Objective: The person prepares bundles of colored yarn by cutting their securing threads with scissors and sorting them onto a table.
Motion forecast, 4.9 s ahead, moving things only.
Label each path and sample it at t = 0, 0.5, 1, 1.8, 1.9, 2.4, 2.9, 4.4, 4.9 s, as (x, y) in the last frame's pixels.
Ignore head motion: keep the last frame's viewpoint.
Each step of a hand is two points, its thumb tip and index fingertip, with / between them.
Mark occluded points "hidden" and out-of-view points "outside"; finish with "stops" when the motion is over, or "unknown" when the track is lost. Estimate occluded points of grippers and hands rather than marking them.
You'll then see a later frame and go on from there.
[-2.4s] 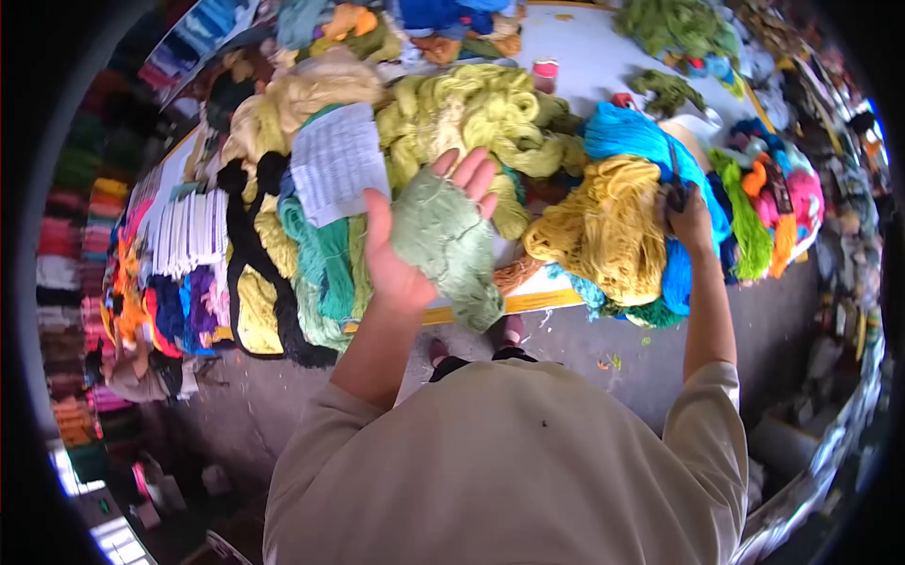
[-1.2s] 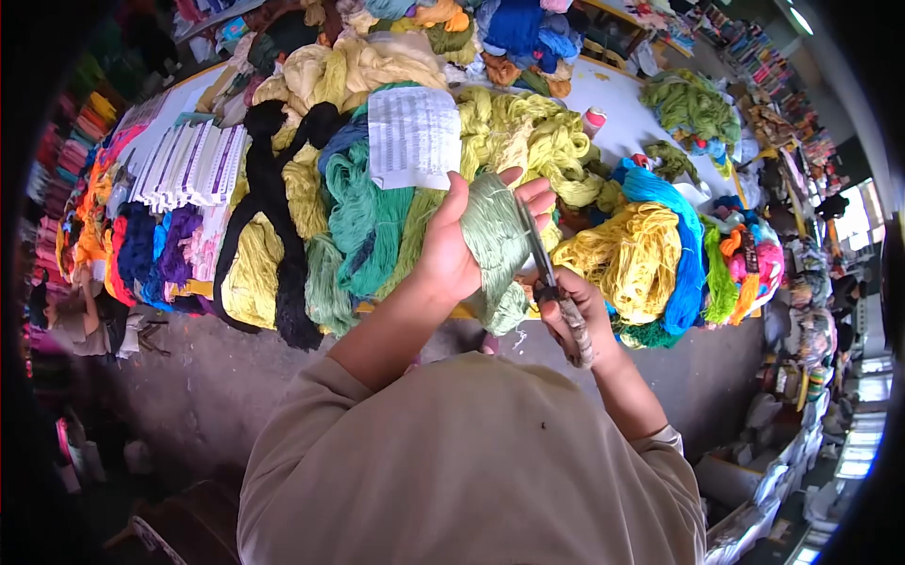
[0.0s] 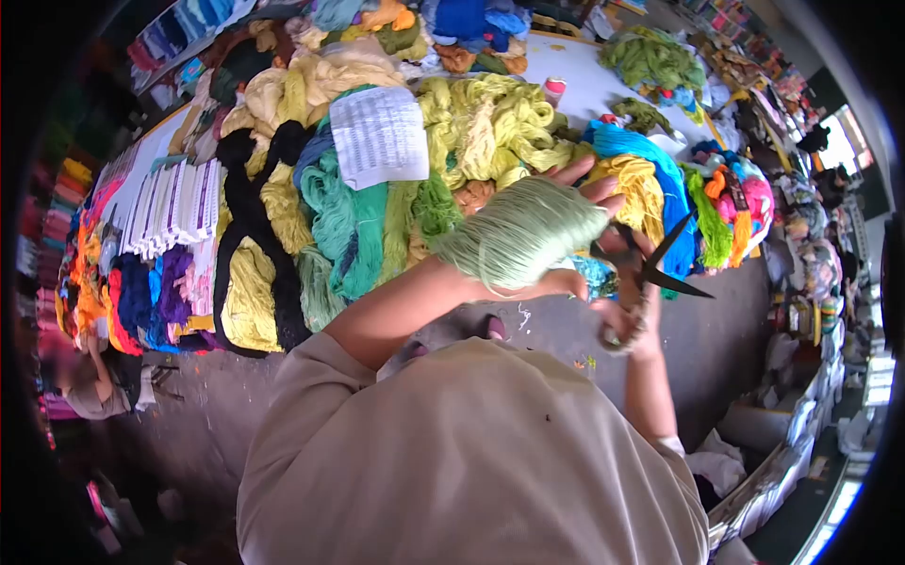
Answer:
pale green yarn hank: (523, 230) (483, 222) (480, 191) (488, 217) (490, 219) (462, 214) (488, 210) (459, 214) (423, 179)
large scissors: (643, 275) (689, 281) (599, 297) (592, 250) (604, 248) (633, 300) (639, 245) (599, 154) (458, 193)
left hand: (591, 294)/(621, 202) (425, 249)/(422, 133) (400, 123)/(506, 107) (427, 139)/(510, 134) (434, 143)/(514, 140) (441, 155)/(501, 135) (501, 260)/(504, 113) (454, 162)/(494, 163) (391, 136)/(418, 141)
right hand: (585, 307)/(630, 235) (654, 293)/(666, 247) (542, 323)/(532, 283) (533, 285)/(536, 248) (540, 253)/(560, 209) (610, 313)/(619, 271) (578, 279)/(611, 204) (497, 233)/(521, 170) (494, 204)/(445, 250)

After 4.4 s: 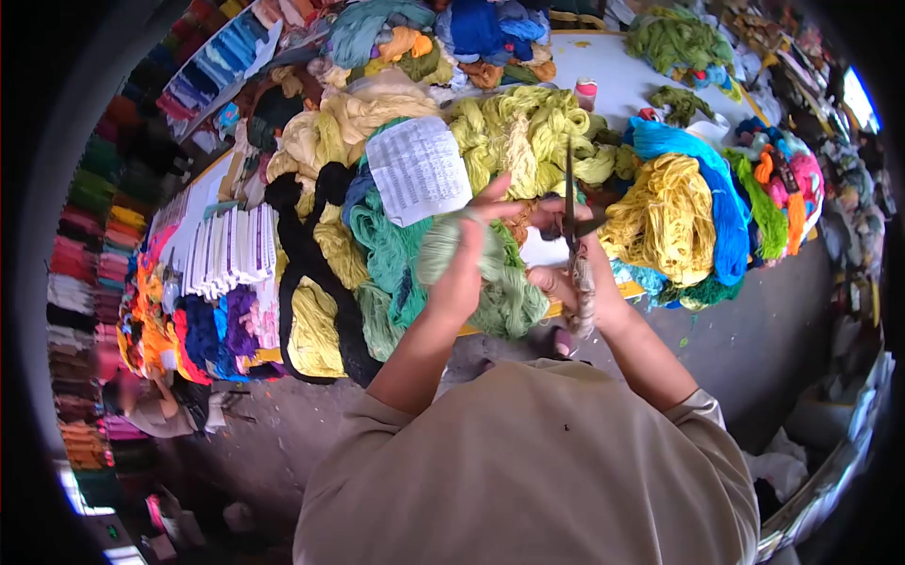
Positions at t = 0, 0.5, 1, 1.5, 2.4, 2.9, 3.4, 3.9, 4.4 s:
pale green yarn hank: (481, 268) (467, 233) (457, 251) (441, 222) (499, 232) (500, 232) (505, 237) (477, 289) (485, 310)
large scissors: (574, 240) (502, 291) (539, 208) (466, 189) (587, 205) (587, 276) (578, 273) (698, 189) (686, 174)
left hand: (467, 221)/(513, 208) (409, 194)/(437, 194) (460, 201)/(490, 200) (466, 188)/(442, 156) (407, 203)/(439, 166) (440, 193)/(492, 152) (462, 195)/(515, 163) (439, 238)/(454, 239) (506, 299)/(508, 323)
right hand: (523, 281)/(543, 210) (519, 249)/(480, 295) (531, 229)/(524, 215) (454, 237)/(455, 177) (568, 248)/(562, 206) (591, 303)/(571, 282) (572, 301)/(560, 278) (692, 187)/(702, 168) (501, 317)/(468, 270)

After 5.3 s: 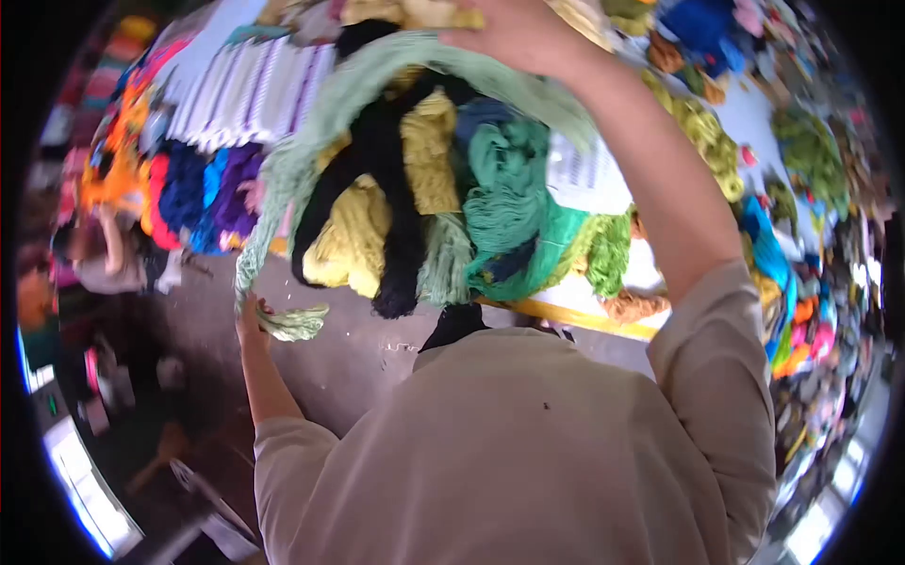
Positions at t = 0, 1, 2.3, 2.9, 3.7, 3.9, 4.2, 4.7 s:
pale green yarn hank: (332, 106) (456, 89) (456, 89) hidden hidden hidden hidden hidden
brown yarn hank: (632, 305) (609, 324) (603, 305) (631, 283) (604, 273) (601, 273) (602, 274) (605, 289)
bright green yarn bundle: (609, 251) (617, 247) (610, 227) (571, 150) (519, 215) (524, 222) (550, 258) (535, 264)
left hand: (249, 291)/(253, 293) (621, 289)/(654, 287) (591, 268)/(617, 252) (571, 196)/(582, 172) (520, 245)/(542, 234) (520, 242)/(548, 245) (549, 278)/(573, 277) (564, 291)/(563, 277)
right hand: (436, 37)/(432, 2) (621, 351)/(624, 336) (577, 331)/(598, 321) (615, 277)/(640, 270) (598, 290)/(608, 275) (596, 291)/(602, 276) (599, 292)/(604, 276) (588, 316)/(603, 302)

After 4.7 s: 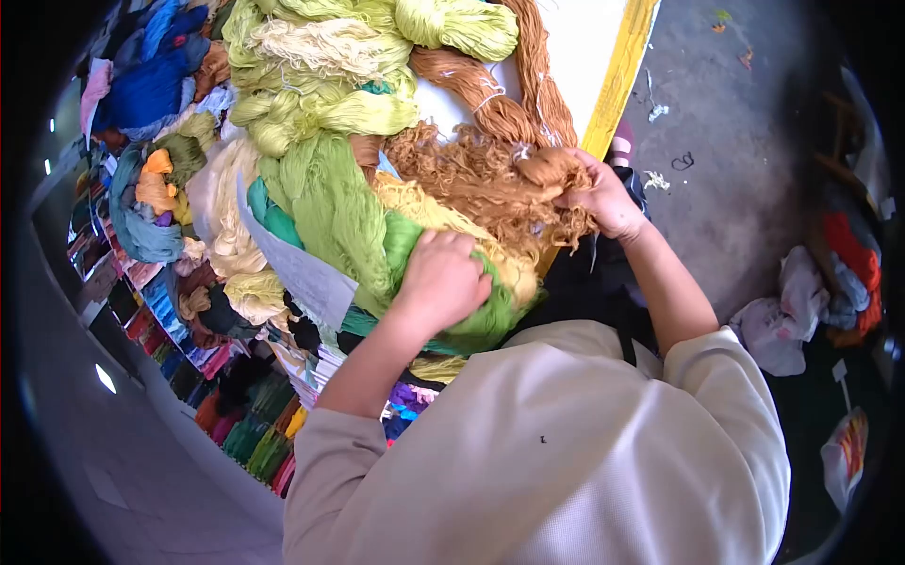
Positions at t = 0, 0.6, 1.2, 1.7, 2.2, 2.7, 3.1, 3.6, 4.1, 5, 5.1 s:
brown yarn hank: (534, 130) (494, 113) (484, 145) (503, 87) (465, 151) (464, 149) (465, 153) (458, 151) (449, 131) hidden hidden
bright green yarn bundle: (460, 290) (434, 307) (455, 309) (462, 315) (457, 313) (439, 286) stops
left hand: (488, 280)/(470, 274) (479, 308)/(459, 309) (468, 272)/(450, 232) (474, 287)/(471, 272) (474, 293)/(471, 277) (438, 208)/(439, 157) (424, 215)/(418, 159) (419, 213)/(411, 164) (383, 228)/(313, 202) (323, 358)/(313, 370) (321, 367)/(309, 384)
right hand: (559, 202)/(546, 158) (465, 198)/(448, 144) (474, 217)/(454, 171) (494, 130)/(522, 67) (445, 206)/(427, 187) (453, 211)/(429, 185) (460, 212)/(432, 175) (451, 202)/(432, 168) (384, 190)/(374, 166) unknown

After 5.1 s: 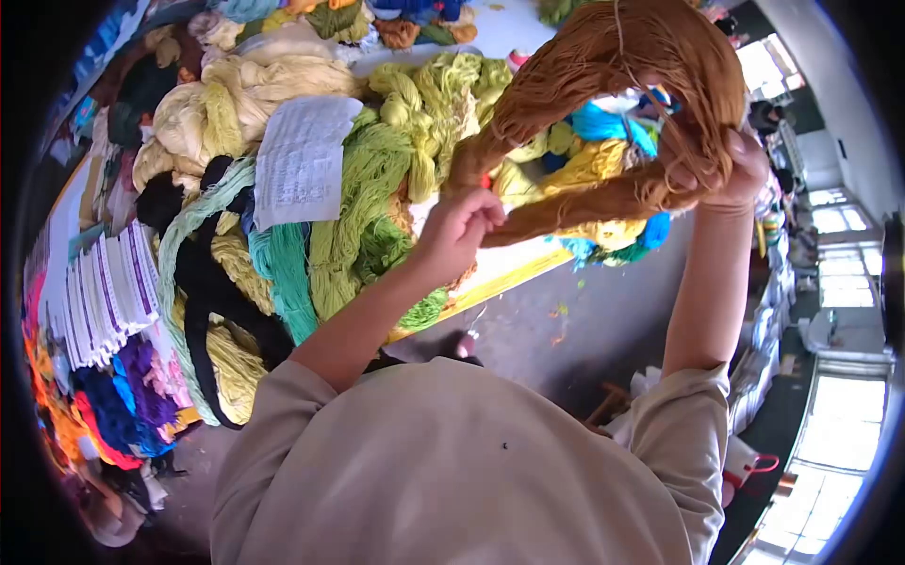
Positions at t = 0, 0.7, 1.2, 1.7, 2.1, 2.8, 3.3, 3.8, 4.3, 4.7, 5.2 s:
large scissors: hidden (646, 169) (646, 169) (646, 169) (646, 169) (716, 191) (612, 380) (632, 395) (650, 340) (711, 351) (676, 358)
brown yarn hank: (632, 73) (653, 291) (623, 308) (595, 382) (587, 306) (558, 290) (540, 351) (552, 352) (579, 351) (621, 337) (622, 330)
left hand: (481, 218)/(497, 216) (703, 295)/(741, 287) (438, 271)/(437, 228) (573, 391)/(606, 299) (570, 276)/(586, 247) (507, 259)/(551, 221) (479, 329)/(547, 281) (523, 327)/(570, 291) (627, 358)/(625, 303) (606, 369)/(617, 291) unknown
right hand: (739, 139)/(674, 83) (627, 282)/(638, 259) (710, 298)/(723, 276) (575, 387)/(562, 371) (644, 197)/(650, 186) (712, 182)/(701, 159) (602, 389)/(579, 369) (588, 386)/(604, 372) (628, 349)/(636, 314) (671, 361)/(698, 294) (666, 373)/(638, 340)

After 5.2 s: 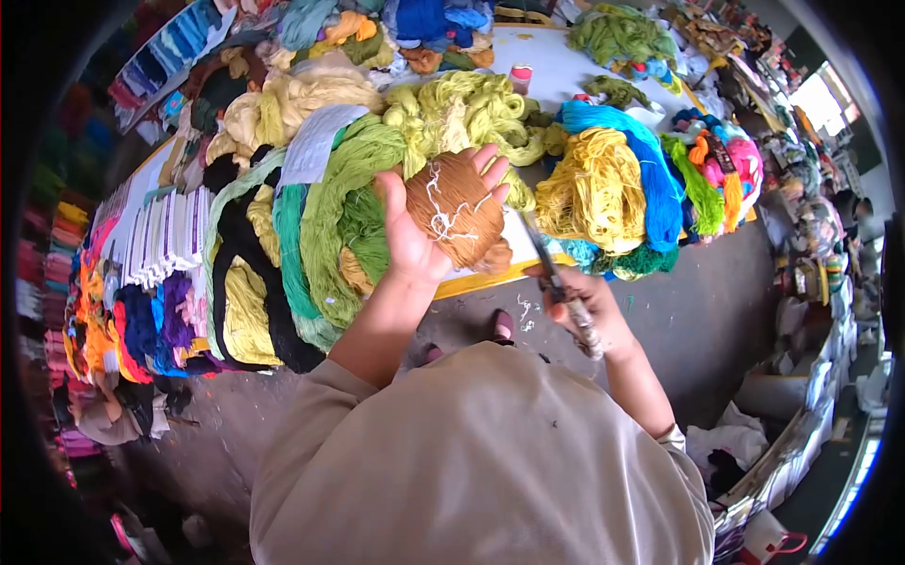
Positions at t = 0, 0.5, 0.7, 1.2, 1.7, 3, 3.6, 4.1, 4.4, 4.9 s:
large scissors: (557, 285) (531, 270) (538, 254) (559, 261) (561, 249) (618, 309) (607, 275) (638, 352) (589, 251) (573, 220)
brown yarn hank: (479, 244) (466, 225) (469, 226) (444, 215) (463, 215) (453, 194) (464, 195) (476, 183) (529, 200) (465, 181)
right hand: (551, 313)/(532, 280) (519, 291)/(506, 267) (521, 277)/(516, 250) (555, 292)/(535, 248) (529, 244)/(533, 199) (601, 321)/(601, 299) (575, 279)/(587, 259) (634, 351)/(639, 330) (533, 275)/(581, 198) (530, 228)/(553, 176)

